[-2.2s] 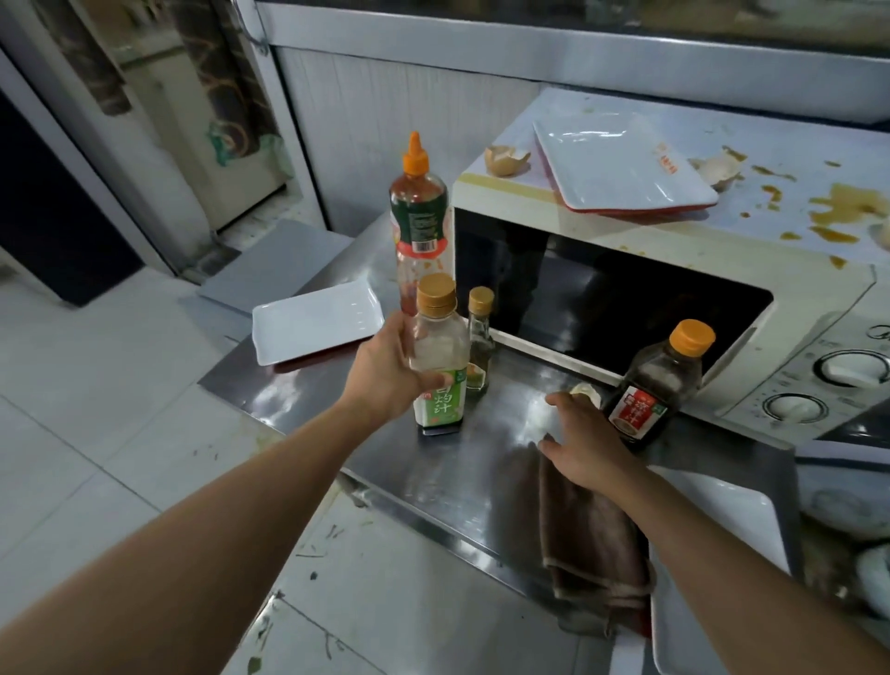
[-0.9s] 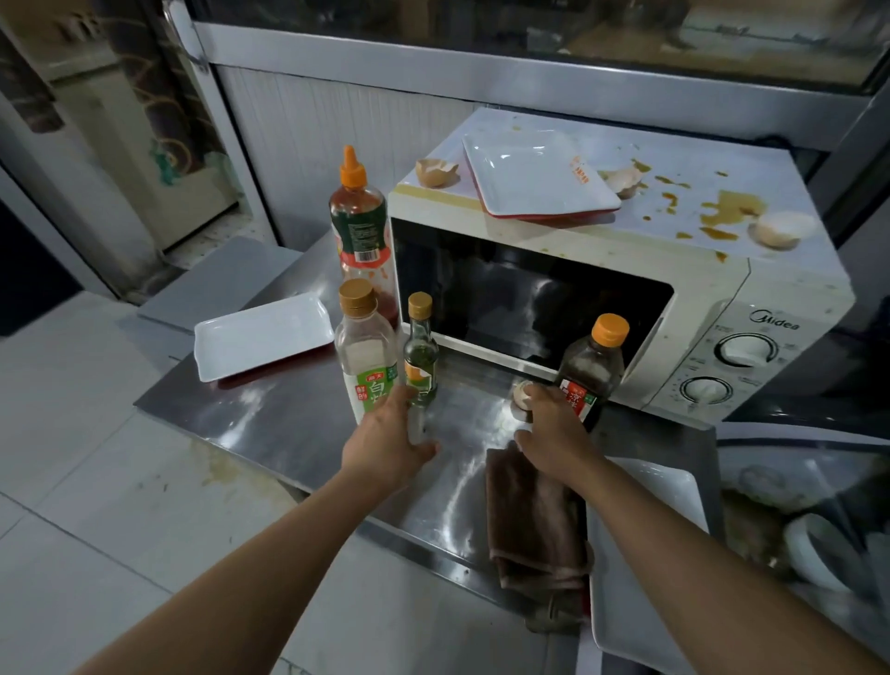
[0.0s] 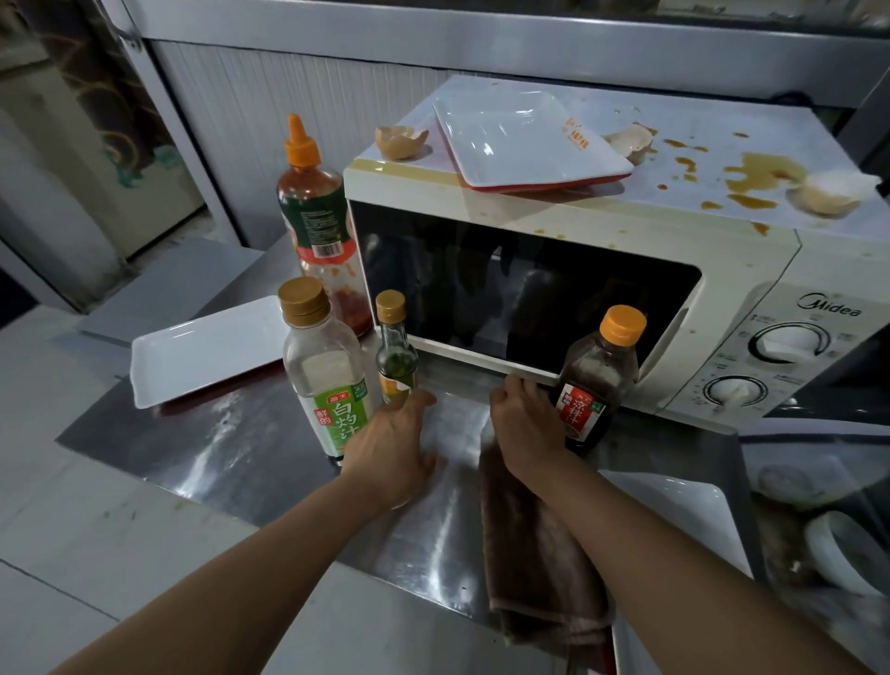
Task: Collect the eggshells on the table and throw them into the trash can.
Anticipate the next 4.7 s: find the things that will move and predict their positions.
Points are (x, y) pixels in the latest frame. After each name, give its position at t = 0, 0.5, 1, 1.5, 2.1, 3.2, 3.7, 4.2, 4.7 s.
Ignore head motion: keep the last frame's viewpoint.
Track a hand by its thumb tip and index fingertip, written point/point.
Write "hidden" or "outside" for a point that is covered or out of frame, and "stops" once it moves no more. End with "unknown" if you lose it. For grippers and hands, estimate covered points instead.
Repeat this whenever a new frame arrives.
small eggshell half: (491, 415) (477, 421) (454, 422) (465, 428) (508, 381) (562, 94) (562, 96) (600, 86) (773, 62)
jagged brown eggshell half: (400, 142) (400, 142) (400, 142) (400, 142) (400, 142) (400, 142) (412, 145) (421, 113) (568, 82)
left hand: (434, 452)/(431, 392) (429, 458)/(428, 399) (424, 459)/(423, 402) (426, 458)/(428, 403) (438, 422)/(444, 353) (401, 150)/(384, 85) (423, 149)/(403, 111) (430, 116)/(424, 88) (569, 105)/(572, 60)
right hand: (503, 418)/(494, 392) (479, 437)/(486, 405) (438, 440)/(459, 399) (448, 443)/(460, 414) (488, 403)/(496, 361) (524, 111)/(541, 70) (528, 111)/(544, 73) (558, 98)/(585, 63) (720, 76)/(757, 39)

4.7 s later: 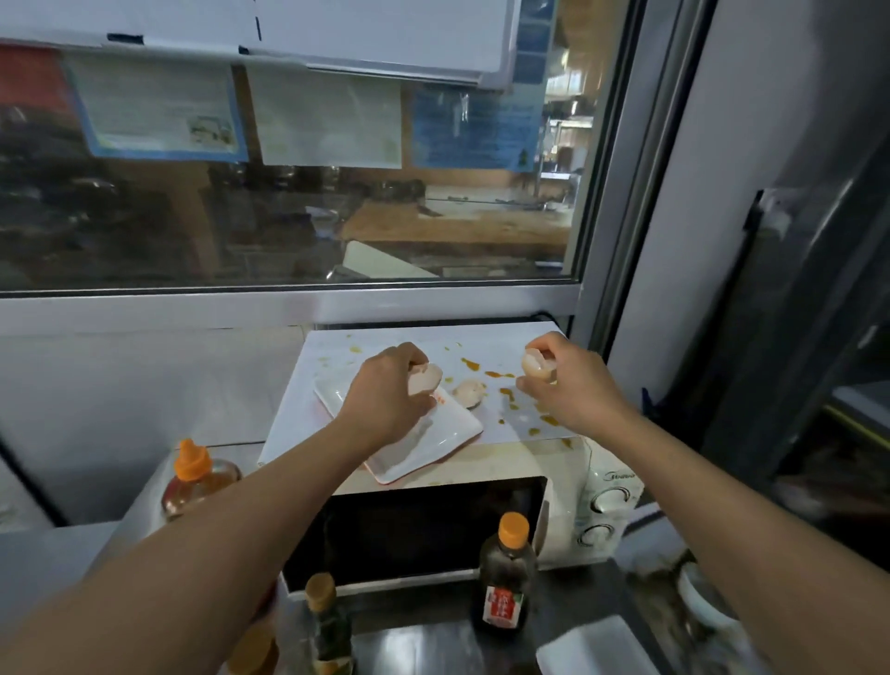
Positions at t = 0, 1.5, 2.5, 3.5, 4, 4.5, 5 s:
small eggshell half: (537, 363) (581, 392) (576, 404) (634, 400) (739, 596) hidden hidden
jagged brown eggshell half: (424, 379) (511, 385) (517, 388) (557, 409) (623, 546) outside hidden
left hand: (430, 395)/(422, 364) (522, 402)/(508, 368) (529, 407)/(516, 373) (567, 432)/(556, 391) (630, 592)/(636, 526) outside unknown
right hand: (515, 375)/(524, 351) (571, 398)/(570, 379) (565, 415)/(564, 383) (613, 415)/(614, 375) (698, 616)/(713, 545) unknown

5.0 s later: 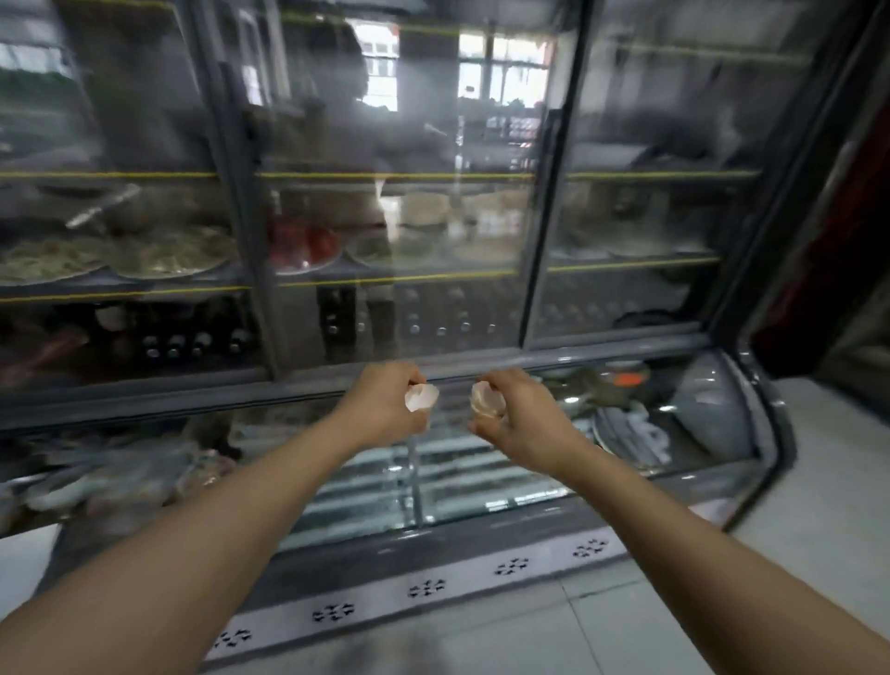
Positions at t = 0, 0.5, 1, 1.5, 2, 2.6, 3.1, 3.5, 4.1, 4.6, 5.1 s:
small eggshell half: (487, 399) outside outside outside outside outside outside outside outside outside outside
jagged brown eggshell half: (420, 398) outside outside outside outside outside outside outside outside outside outside
left hand: (429, 418)/(426, 386) outside outside outside outside outside outside outside outside outside/(875, 248) (876, 264)/(863, 263)
right hand: (468, 419)/(475, 383) outside outside outside outside outside outside outside outside outside/(885, 242) (864, 259)/(849, 253)

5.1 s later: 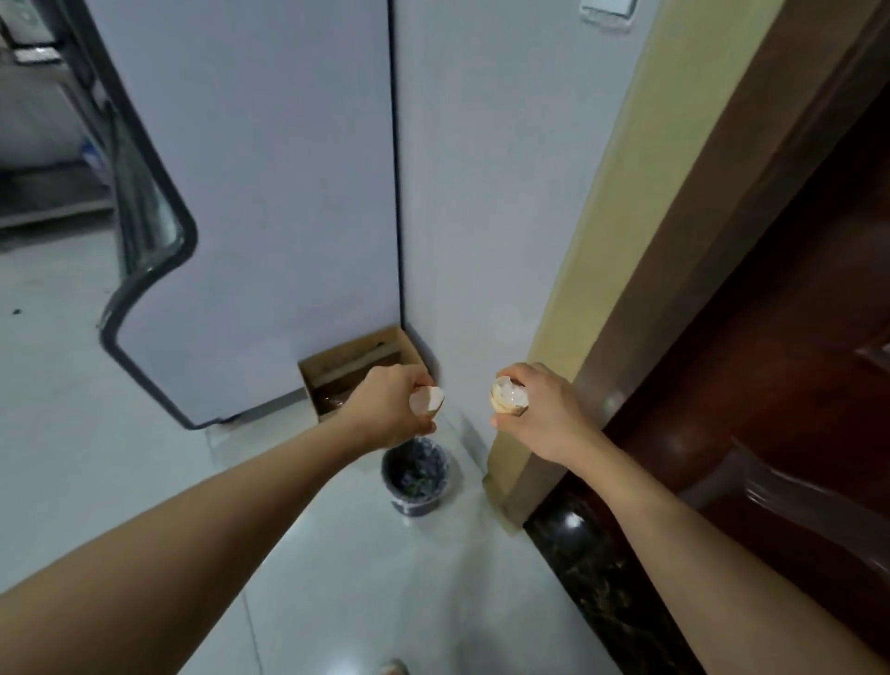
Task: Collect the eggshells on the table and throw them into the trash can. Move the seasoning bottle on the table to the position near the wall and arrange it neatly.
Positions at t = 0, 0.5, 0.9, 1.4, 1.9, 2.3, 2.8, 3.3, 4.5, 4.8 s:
small eggshell half: (509, 397) (464, 358) (448, 358) (438, 406) (423, 458) (418, 468) (419, 470) (419, 470) (419, 470) hidden
jagged brown eggshell half: (426, 401) (400, 363) (399, 363) (404, 418) (402, 464) (402, 467) (408, 465) (408, 465) (408, 465) hidden
left hand: (439, 422)/(433, 386) (412, 383)/(403, 355) (413, 377)/(399, 357) (414, 427)/(400, 414) (409, 472)/(399, 458) (404, 476)/(398, 462) (404, 479)/(397, 462) (399, 446)/(388, 427) (278, 315)/(245, 283) (195, 311)/(149, 277)
right hand: (490, 417)/(496, 377) (452, 375)/(453, 347) (440, 374)/(438, 352) (436, 421)/(430, 402) (423, 471)/(418, 454) (418, 479)/(415, 462) (422, 480)/(419, 459) (427, 444)/(420, 423) (346, 296)/(306, 260) (282, 285)/(235, 241)

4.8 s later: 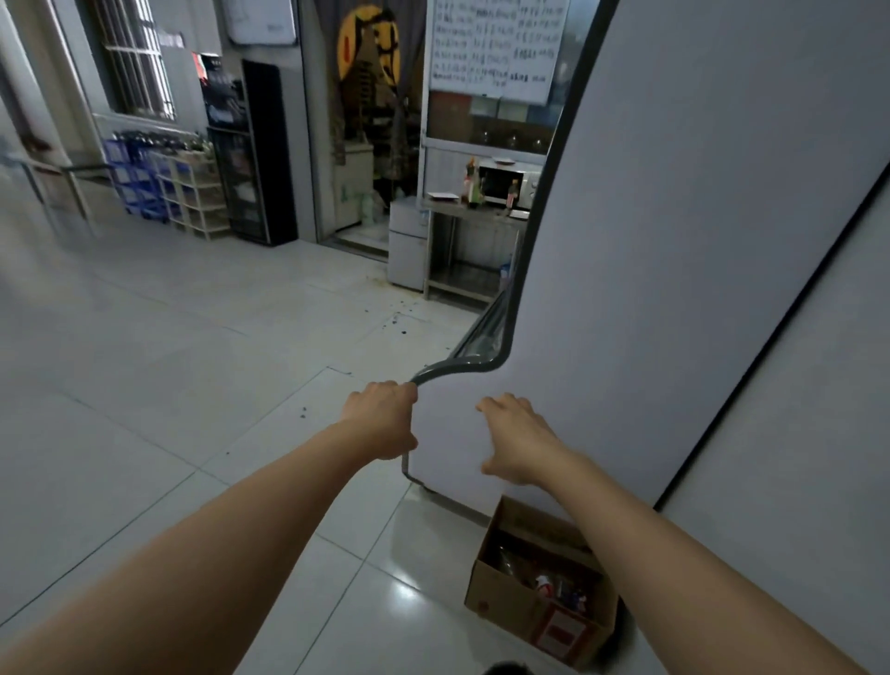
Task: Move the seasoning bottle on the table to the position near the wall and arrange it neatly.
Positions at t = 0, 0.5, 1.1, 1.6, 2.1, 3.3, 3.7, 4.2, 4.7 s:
left hand: (411, 430)/(411, 389) (269, 331)/(274, 303) (260, 263)/(265, 242) (299, 228)/(302, 214) (319, 198)/(325, 189) (389, 176)/(392, 168) (401, 168)/(405, 162) (424, 164)/(427, 158) (438, 165)/(440, 160)
right hand: (478, 455)/(477, 399) (319, 349)/(330, 303) (297, 274)/(307, 246) (327, 234)/(335, 213) (341, 206)/(350, 189) (403, 178)/(410, 168) (415, 172)/(423, 163) (437, 167)/(443, 160) (448, 167)/(454, 161)

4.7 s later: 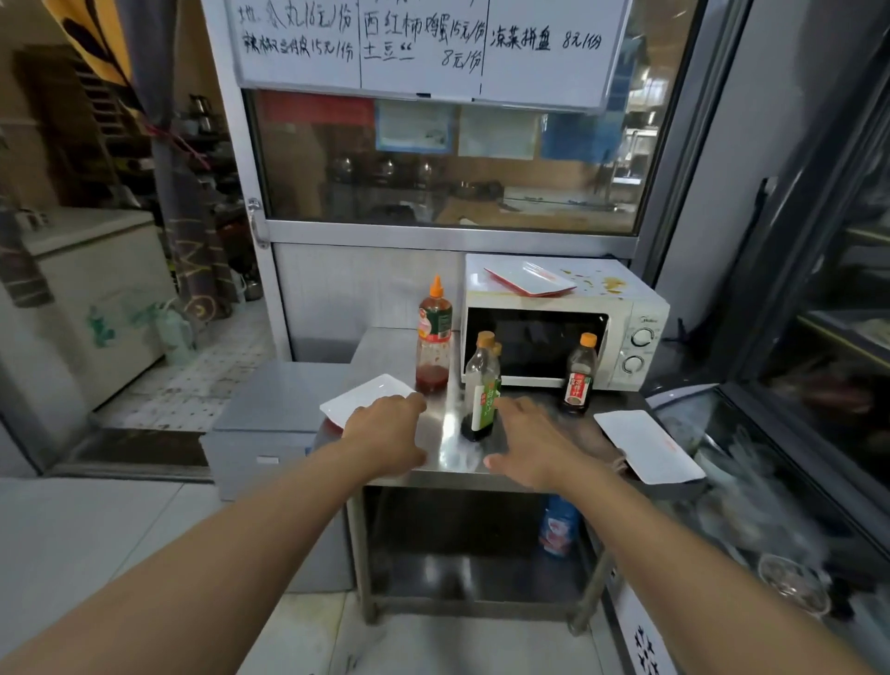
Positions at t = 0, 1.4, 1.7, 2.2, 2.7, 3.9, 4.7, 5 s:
clear bottle with green label and gold cap: (480, 388) (483, 390) (479, 389) (462, 355) (464, 351) (441, 322) stops
red sauce squeeze bottle with orange nozzle: (434, 338) (434, 338) (434, 338) (434, 338) (438, 336) (407, 295) (441, 293) (449, 294)
left hand: (427, 447)/(424, 403) (431, 381)/(427, 360) (425, 376)/(423, 354) (421, 339)/(415, 317) (438, 330)/(435, 303) (413, 285)/(402, 264) (445, 284)/(433, 268) (454, 285)/(441, 269)
right hand: (485, 455)/(491, 398) (464, 384)/(487, 359) (464, 374)/(484, 357) (443, 334)/(465, 327) (441, 333)/(465, 323) (417, 300)/(444, 291) (427, 297)/(446, 292) (428, 299)/(447, 296)

